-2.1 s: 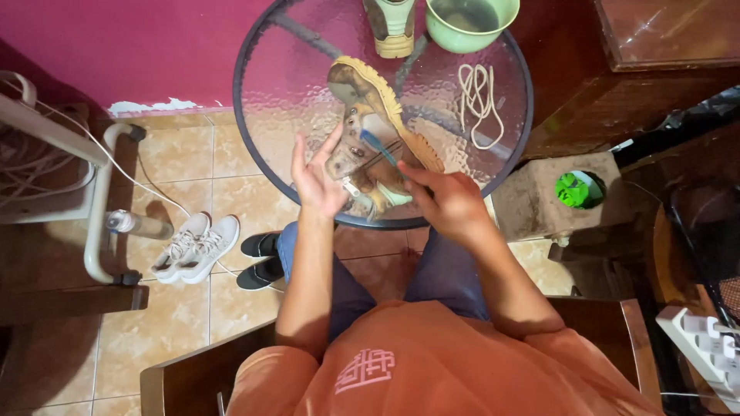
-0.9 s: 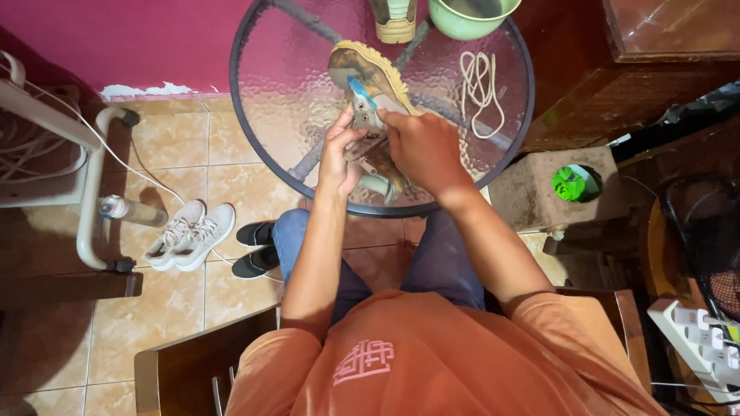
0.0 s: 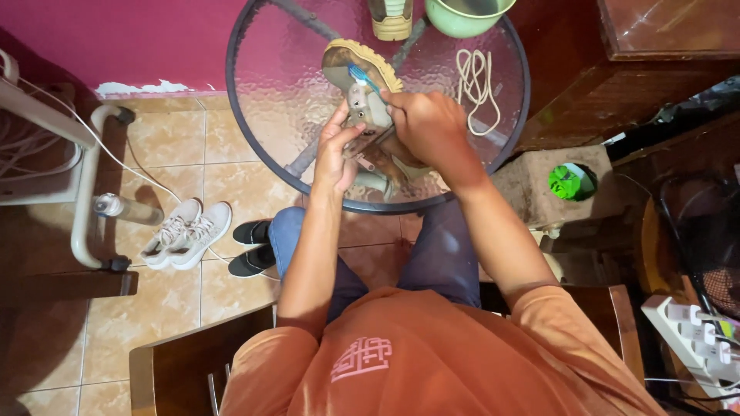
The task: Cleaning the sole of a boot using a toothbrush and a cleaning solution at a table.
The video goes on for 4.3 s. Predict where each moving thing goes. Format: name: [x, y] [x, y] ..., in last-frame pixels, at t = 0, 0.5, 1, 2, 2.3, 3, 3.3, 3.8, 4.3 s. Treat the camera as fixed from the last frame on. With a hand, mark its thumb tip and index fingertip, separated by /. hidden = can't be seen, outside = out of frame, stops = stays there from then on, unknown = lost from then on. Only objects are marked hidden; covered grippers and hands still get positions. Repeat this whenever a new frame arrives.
tan unlaced boot with yellow sole: [375, 118] [377, 122] [381, 119] [382, 122] [379, 122] [386, 127] [381, 122] [380, 122] [389, 127]
blue toothbrush: [372, 86] [371, 93] [380, 86] [383, 95] [406, 115] [406, 111] [394, 93] [371, 71] [381, 90]
left hand: [361, 128]/[352, 97] [355, 126]/[346, 95] [359, 104]/[350, 88] [364, 116]/[354, 83] [362, 114]/[354, 86] [370, 119]/[360, 90] [364, 115]/[356, 88] [361, 113]/[350, 85] [378, 122]/[366, 94]
right hand: [395, 112]/[386, 103] [399, 115]/[383, 103] [398, 106]/[387, 94] [415, 115]/[398, 102] [440, 142]/[424, 124] [428, 134]/[421, 119] [429, 118]/[405, 103] [393, 94]/[382, 82] [404, 108]/[392, 97]

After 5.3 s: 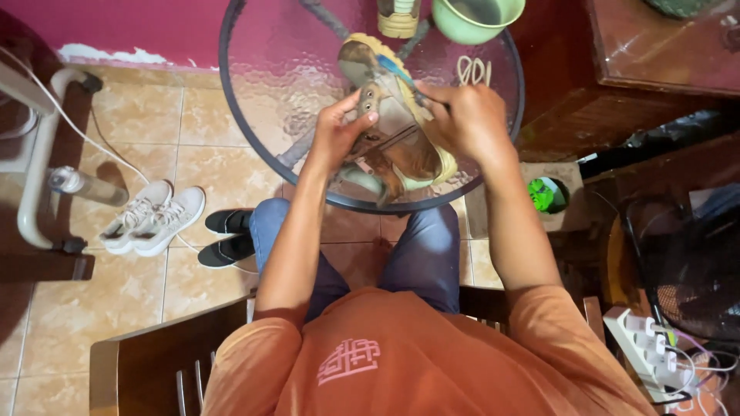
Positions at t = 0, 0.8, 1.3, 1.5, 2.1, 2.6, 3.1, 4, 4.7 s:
tan unlaced boot with yellow sole: [393, 120] [396, 121] [394, 121] [394, 121] [395, 121] [395, 122] [400, 120] [397, 97] [395, 94]
blue toothbrush: [406, 79] [417, 71] [408, 63] [382, 60] [391, 70] [402, 71] [465, 149] [414, 116] [393, 156]
left hand: [377, 115]/[369, 87] [378, 115]/[369, 85] [377, 117]/[371, 86] [372, 114]/[362, 85] [373, 115]/[366, 84] [374, 115]/[366, 81] [339, 134]/[338, 118] [394, 142]/[383, 120] [380, 126]/[382, 120]
right hand: [435, 100]/[418, 86] [454, 74]/[438, 66] [443, 65]/[429, 57] [417, 61]/[396, 53] [434, 66]/[404, 66] [430, 83]/[414, 69] [484, 175]/[477, 155] [429, 156]/[420, 132] [409, 194]/[401, 172]

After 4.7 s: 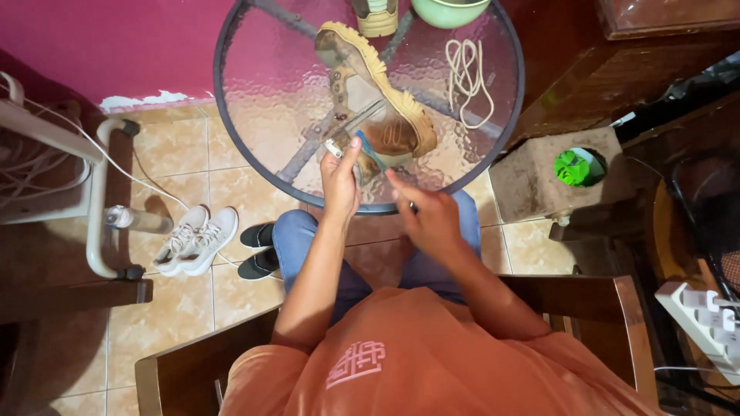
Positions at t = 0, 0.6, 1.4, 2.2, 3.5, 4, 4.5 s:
blue toothbrush: [379, 162] [399, 125] [402, 121] [383, 155] [383, 166] [395, 168] [375, 159]
left hand: [360, 135]/[362, 129] [371, 151]/[365, 142] [370, 144]/[368, 141] [359, 142]/[359, 140] stops
right hand: [401, 196]/[388, 177] [416, 162]/[408, 140] [420, 159]/[413, 136] [407, 194]/[395, 171] [399, 204]/[389, 193] [409, 206]/[400, 183] [393, 196]/[383, 179]

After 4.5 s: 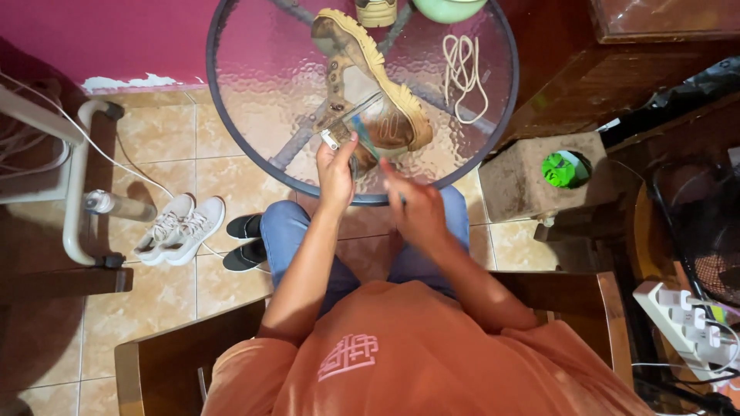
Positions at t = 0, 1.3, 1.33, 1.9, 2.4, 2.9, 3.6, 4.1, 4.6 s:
tan unlaced boot with yellow sole: [367, 90] [373, 87] [373, 88] [374, 93] [382, 95] [346, 90] [351, 93] stops
blue toothbrush: [371, 148] [369, 142] [366, 139] [370, 151] [432, 204] [426, 198] [366, 156] [361, 143] [361, 128]
left hand: [352, 129]/[352, 124] [341, 129]/[355, 143] [340, 129]/[354, 142] [354, 133]/[360, 134] [368, 116]/[365, 107] [299, 95]/[296, 98] [318, 118]/[317, 111] stops
right hand: [387, 185]/[378, 169] [389, 175]/[381, 155] [389, 178]/[380, 158] [386, 186]/[378, 166] [436, 234]/[437, 213] [435, 231]/[437, 206] [389, 188]/[378, 167] [379, 173]/[366, 150] [381, 163]/[372, 140]

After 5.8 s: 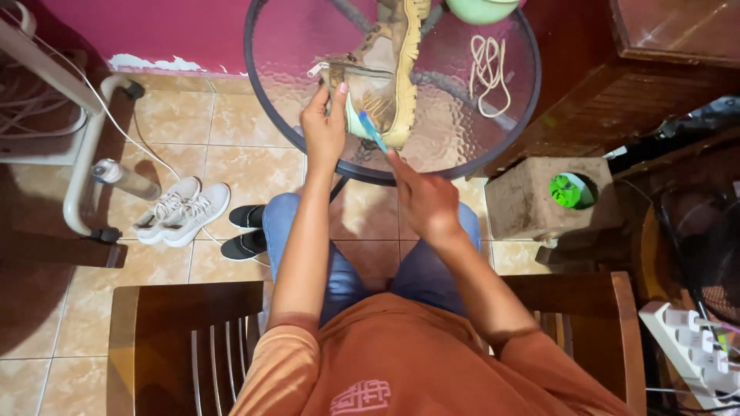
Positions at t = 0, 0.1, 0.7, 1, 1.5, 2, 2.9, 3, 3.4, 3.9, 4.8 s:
tan unlaced boot with yellow sole: [377, 74] [376, 75] [388, 84] [388, 69] [402, 92] [403, 80] [392, 59] stops
blue toothbrush: [378, 139] [383, 144] [432, 102] [432, 93] [419, 127] [410, 122] [415, 87] [386, 94] [398, 85] [378, 91] [362, 94]
left hand: [343, 87]/[345, 97] [343, 88]/[336, 110] [350, 66]/[329, 95] [355, 50]/[353, 45] [385, 100]/[326, 28] [373, 74]/[367, 71] [353, 52]/[323, 83] [354, 53]/[333, 84] [353, 51]/[326, 83] [351, 51]/[327, 83] [340, 47]/[337, 81]
right hand: [401, 177]/[390, 154] [412, 177]/[400, 153] [454, 100]/[468, 104] [451, 91]/[484, 118] [438, 123]/[462, 133] [429, 124]/[453, 133] [434, 86]/[466, 101] [402, 94]/[431, 107] [419, 81]/[443, 86] [394, 89]/[426, 93] [378, 92]/[419, 103]

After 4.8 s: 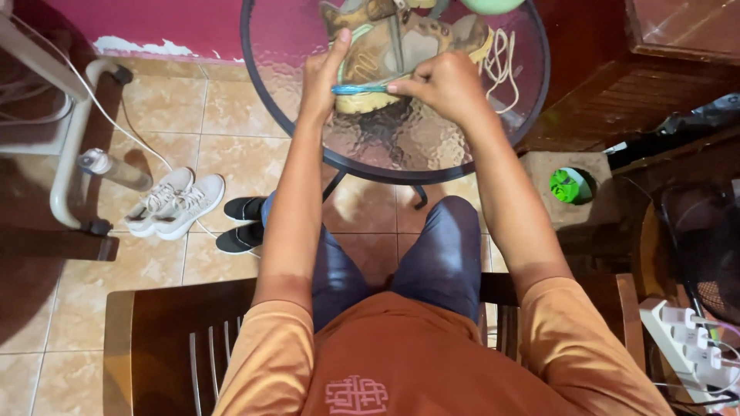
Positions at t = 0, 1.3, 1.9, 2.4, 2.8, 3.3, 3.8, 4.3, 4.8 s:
tan unlaced boot with yellow sole: [400, 52] [407, 58] [409, 55] [405, 60] [404, 61] [417, 65] [401, 61] [381, 48] [384, 42]
blue toothbrush: [369, 88] [399, 107] [388, 86] [402, 107] [398, 112] [411, 129] [421, 114] [529, 10] outside
left hand: [348, 38]/[344, 73] [355, 49]/[346, 87] [356, 48]/[333, 85] [357, 50]/[330, 87] [358, 55]/[356, 57] [391, 74]/[368, 27] [374, 69]/[363, 46] [341, 60]/[331, 45] [350, 66]/[324, 40]
right hand: [386, 86]/[428, 98] [423, 107]/[447, 111] [404, 89]/[418, 105] [421, 109]/[463, 128] [420, 116]/[440, 133] [430, 132]/[462, 151] [443, 118]/[462, 129] [541, 32]/[550, 32] outside

